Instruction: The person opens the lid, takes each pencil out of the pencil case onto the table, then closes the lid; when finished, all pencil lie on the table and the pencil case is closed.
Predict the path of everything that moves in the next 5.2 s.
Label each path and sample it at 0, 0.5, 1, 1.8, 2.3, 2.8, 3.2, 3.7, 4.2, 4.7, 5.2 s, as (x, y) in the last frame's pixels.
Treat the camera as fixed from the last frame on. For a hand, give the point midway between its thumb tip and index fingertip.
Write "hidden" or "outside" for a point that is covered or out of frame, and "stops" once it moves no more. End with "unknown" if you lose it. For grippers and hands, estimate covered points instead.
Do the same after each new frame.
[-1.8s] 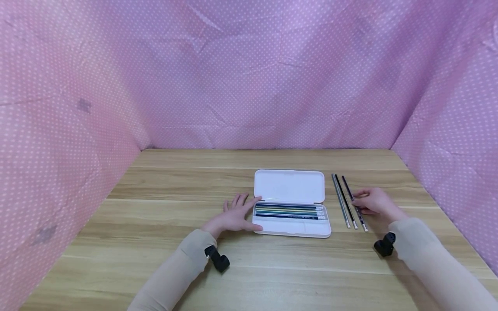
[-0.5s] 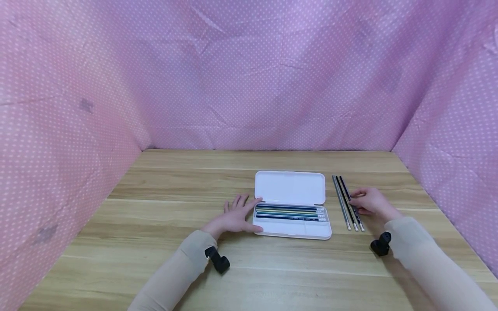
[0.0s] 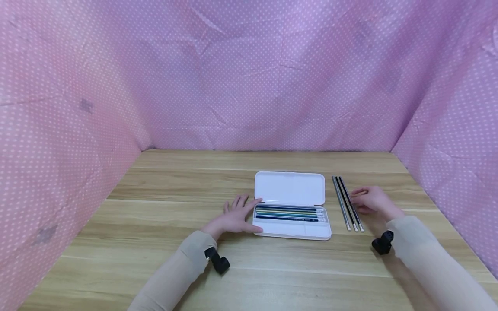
right hand: (352, 200) (342, 193) (320, 192) (291, 207) (287, 215) (290, 217) (290, 217) (290, 216) (290, 216) (291, 214) (295, 207)

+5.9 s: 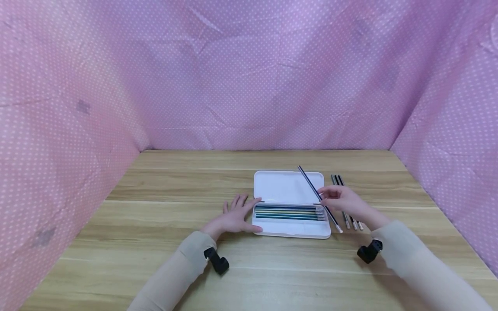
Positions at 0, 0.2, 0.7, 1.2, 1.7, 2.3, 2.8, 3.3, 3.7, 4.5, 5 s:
dark blue striped pencil: (320, 199) (328, 200) (347, 195) (358, 195) (361, 198) (357, 201) stops
right hand: (319, 199) (327, 199) (347, 195) (358, 193) (361, 197) (358, 201) (356, 201) (354, 201) (355, 200) (342, 195) (322, 197)

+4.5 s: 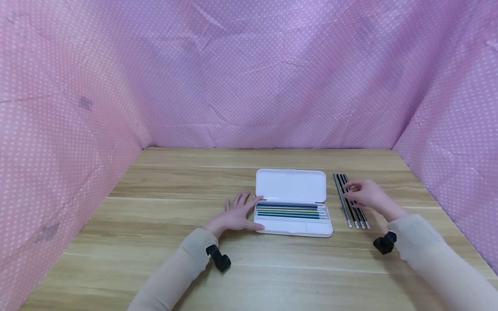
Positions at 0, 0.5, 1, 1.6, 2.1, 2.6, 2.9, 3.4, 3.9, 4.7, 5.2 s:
teal striped pencil: hidden hidden hidden hidden hidden (291, 210) (291, 209) (292, 208) (292, 208) (296, 199) (308, 193)
right hand: (344, 194) (324, 196) (305, 204) (296, 211) (295, 213) (296, 214) (296, 215) (296, 215) (295, 214) (299, 205) (309, 198)

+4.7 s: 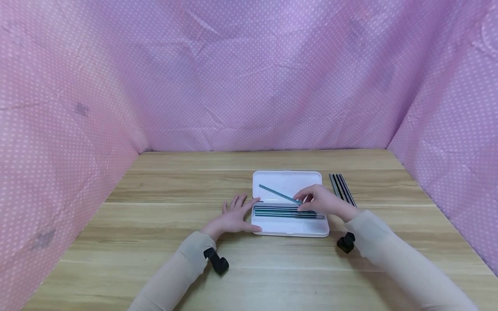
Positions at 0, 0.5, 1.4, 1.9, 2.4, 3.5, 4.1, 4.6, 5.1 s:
teal striped pencil: (293, 200) (304, 193) (332, 184) (353, 188) (362, 197) (359, 201) stops
right hand: (295, 206) (305, 198) (331, 188) (353, 188) (362, 197) (360, 201) (358, 201) (356, 196) (338, 194)

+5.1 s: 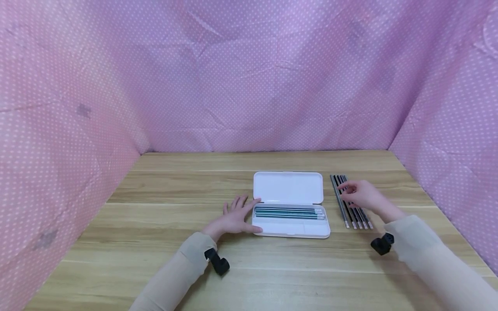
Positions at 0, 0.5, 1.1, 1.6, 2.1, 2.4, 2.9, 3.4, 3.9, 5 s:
teal pencil: hidden hidden hidden hidden hidden (288, 211) (289, 211) (289, 210) (290, 208) (298, 197)
right hand: (339, 195) (318, 199) (296, 207) (287, 213) (290, 216) (291, 216) (292, 216) (290, 216) (291, 213) (297, 201)

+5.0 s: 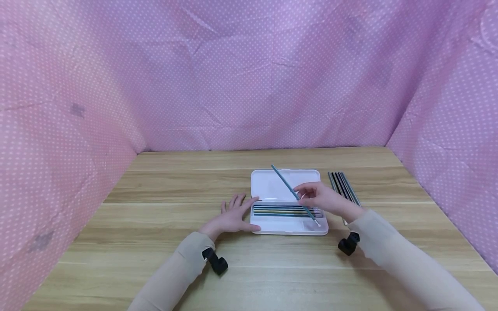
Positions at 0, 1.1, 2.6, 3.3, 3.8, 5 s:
teal pencil: (296, 195) (335, 193) (364, 197) (362, 198) stops
right hand: (295, 199) (334, 193) (364, 197) (360, 197) (360, 198) (337, 193)

